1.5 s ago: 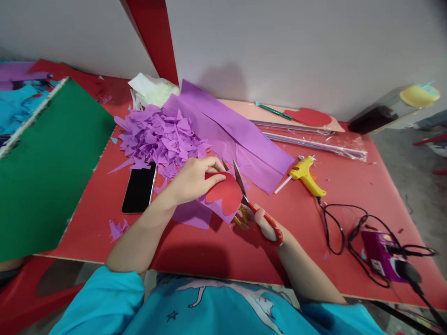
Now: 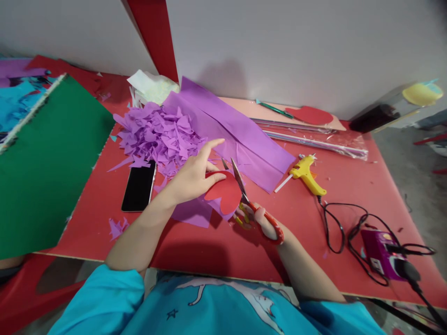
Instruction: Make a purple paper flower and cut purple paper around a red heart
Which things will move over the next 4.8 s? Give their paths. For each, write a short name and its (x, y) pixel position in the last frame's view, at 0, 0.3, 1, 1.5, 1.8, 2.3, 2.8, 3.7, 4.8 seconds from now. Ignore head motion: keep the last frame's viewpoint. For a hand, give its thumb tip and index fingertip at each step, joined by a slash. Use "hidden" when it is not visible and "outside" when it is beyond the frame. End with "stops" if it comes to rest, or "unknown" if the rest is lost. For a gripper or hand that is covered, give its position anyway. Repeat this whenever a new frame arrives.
scissors with red and yellow handles: (246, 199) (245, 199) (244, 200) (244, 200) (243, 200) (243, 200) (248, 194) (253, 191) (252, 188)
red paper heart template: (225, 193) (224, 193) (223, 196) (223, 198) (222, 198) (222, 198) (224, 198) (231, 203) (225, 199)
left hand: (224, 176)/(224, 141) (224, 176)/(224, 142) (223, 178)/(226, 144) (225, 180)/(228, 147) (224, 180)/(228, 148) (226, 181)/(228, 149) (228, 182)/(230, 150) (236, 189)/(235, 192) (228, 181)/(230, 184)

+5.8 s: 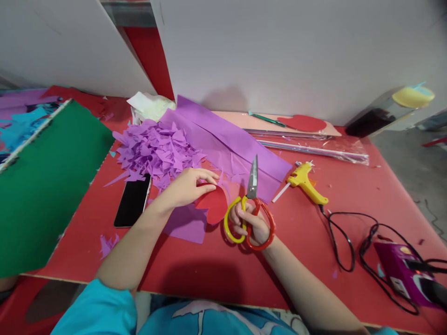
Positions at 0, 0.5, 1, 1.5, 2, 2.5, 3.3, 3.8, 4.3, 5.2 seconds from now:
scissors with red and yellow handles: (250, 197) (253, 202) (255, 202) (257, 202) (251, 204) (249, 203) (236, 212) (237, 212) (238, 213) (234, 216)
red paper heart template: (213, 204) (224, 209) (224, 208) (225, 208) (217, 204) (212, 207) (208, 217) stops
left hand: (217, 186)/(218, 189) (225, 193)/(228, 197) (224, 193)/(228, 195) (225, 193)/(229, 196) (216, 187)/(220, 188) (214, 188)/(215, 165) (212, 196)/(213, 153) (213, 198)/(214, 156) stops

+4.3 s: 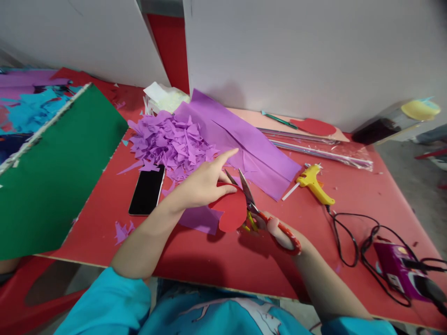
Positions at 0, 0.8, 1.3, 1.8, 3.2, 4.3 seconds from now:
right hand: (260, 198)/(263, 207) (242, 214)/(241, 217) (270, 220)/(254, 235) (266, 219)/(265, 230) (262, 225)/(248, 222) unknown

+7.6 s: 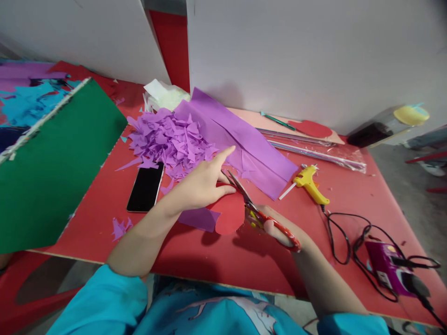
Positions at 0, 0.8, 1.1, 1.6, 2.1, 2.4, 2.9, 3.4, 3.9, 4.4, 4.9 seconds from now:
scissors with red and yellow handles: hidden (261, 193) (265, 196) (284, 203) (278, 206) (267, 204) (260, 210) (263, 209) (289, 201) stops
red paper heart template: (229, 212) (231, 203) (237, 200) (245, 198) (248, 194) (236, 195) (238, 199) (233, 206) (248, 197) stops
small purple paper piece: hidden hidden hidden (240, 208) (243, 206) (238, 207) (238, 215) (240, 216) (254, 206) (255, 208) (254, 212)
left hand: (234, 190)/(236, 148) (234, 182)/(235, 146) (238, 182)/(239, 152) (247, 185)/(250, 172) (248, 183)/(247, 181) (235, 181)/(233, 180) (247, 210)/(255, 193) (244, 200)/(242, 202) (253, 187)/(246, 188) (256, 190)/(254, 186) (256, 193)/(259, 193)

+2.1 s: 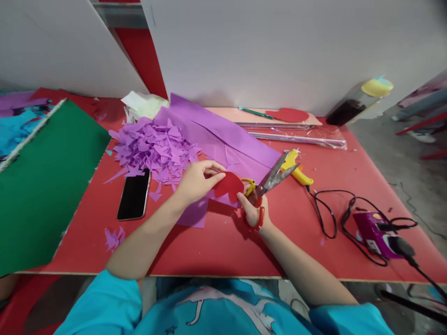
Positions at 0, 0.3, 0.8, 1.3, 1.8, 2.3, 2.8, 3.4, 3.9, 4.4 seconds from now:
scissors with red and yellow handles: (258, 193) (250, 193) (244, 200) (246, 198) (268, 186) (269, 186) (270, 188) (273, 187) stops
red paper heart template: (228, 186) (220, 189) (221, 192) (217, 200) (230, 189) (233, 190) stops
small purple paper piece: (225, 198) (223, 200) (224, 207) (224, 208) (237, 197) (239, 198) (238, 202) (239, 201) stops
left hand: (225, 175)/(225, 174) (214, 175)/(212, 175) (229, 201)/(235, 184) (225, 192)/(223, 194) (232, 179)/(226, 180) (236, 181)/(235, 178) (237, 183)/(241, 184) (238, 183)/(241, 182) (237, 183)/(240, 180) (229, 186)/(234, 182)
right hand: (238, 193)/(243, 197) (234, 196)/(239, 199) (232, 202)/(236, 204) (232, 200)/(235, 201) (246, 185)/(251, 187) (246, 185)/(254, 190) (247, 185)/(254, 190) (248, 185)/(255, 189) stops

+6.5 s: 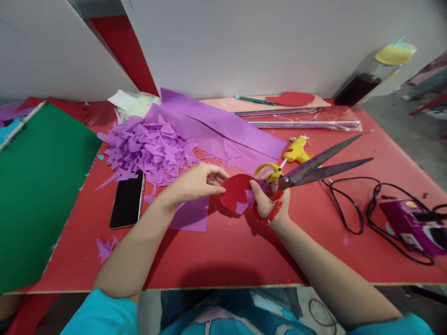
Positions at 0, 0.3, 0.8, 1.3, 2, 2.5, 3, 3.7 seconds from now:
scissors with red and yellow handles: (283, 182) (282, 183) (280, 184) (256, 177) (261, 180) (255, 174) (249, 182) (228, 183)
red paper heart template: (236, 191) (235, 190) (233, 197) (208, 180) (221, 197) (202, 178) (188, 166) (187, 167)
small purple paper piece: (245, 202) (245, 201) (242, 206) (219, 187) (230, 208) (213, 187) (205, 171) (202, 174)
left hand: (227, 192)/(230, 183) (239, 191)/(240, 179) (240, 182)/(243, 184) (218, 165)/(219, 162) (230, 182)/(237, 184) (209, 163)/(213, 160) (192, 148)/(195, 146) (188, 150)/(194, 146)
right hand: (252, 181)/(258, 184) (252, 181)/(258, 186) (250, 182)/(255, 185) (241, 185)/(241, 190) (240, 189)/(243, 189) (243, 182)/(246, 191) (250, 196)/(242, 195) (237, 191)/(226, 203)

